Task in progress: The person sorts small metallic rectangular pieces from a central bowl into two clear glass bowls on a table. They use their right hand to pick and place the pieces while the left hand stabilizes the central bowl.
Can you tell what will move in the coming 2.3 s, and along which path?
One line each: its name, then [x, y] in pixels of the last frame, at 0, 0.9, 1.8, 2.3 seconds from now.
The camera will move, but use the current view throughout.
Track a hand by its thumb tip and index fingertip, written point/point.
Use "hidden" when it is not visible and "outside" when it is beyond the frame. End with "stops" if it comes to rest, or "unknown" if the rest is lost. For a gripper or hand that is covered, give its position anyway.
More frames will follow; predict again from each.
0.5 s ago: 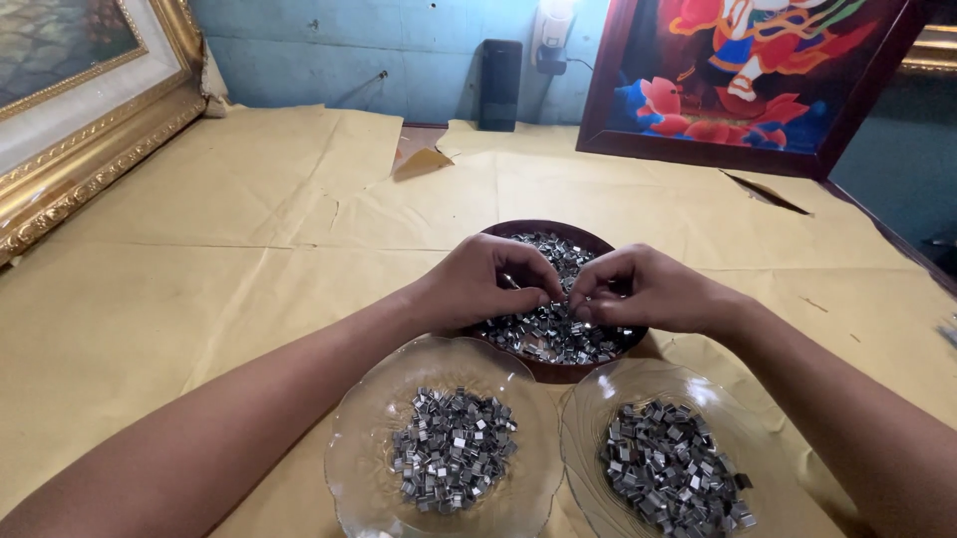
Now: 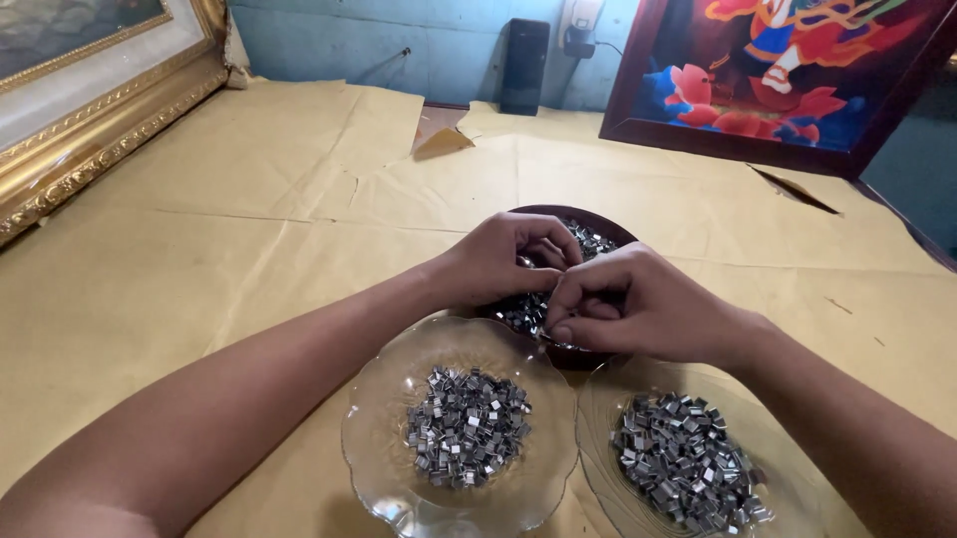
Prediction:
small rectangular metal piece: [547, 338] [576, 274] hidden hidden
left hand: [570, 280]/[582, 259] [573, 282]/[577, 246] [552, 213]/[546, 254] [535, 209]/[536, 224]
right hand: [556, 342]/[561, 339] [577, 290]/[575, 267] [582, 305]/[577, 298] [555, 329]/[551, 320]

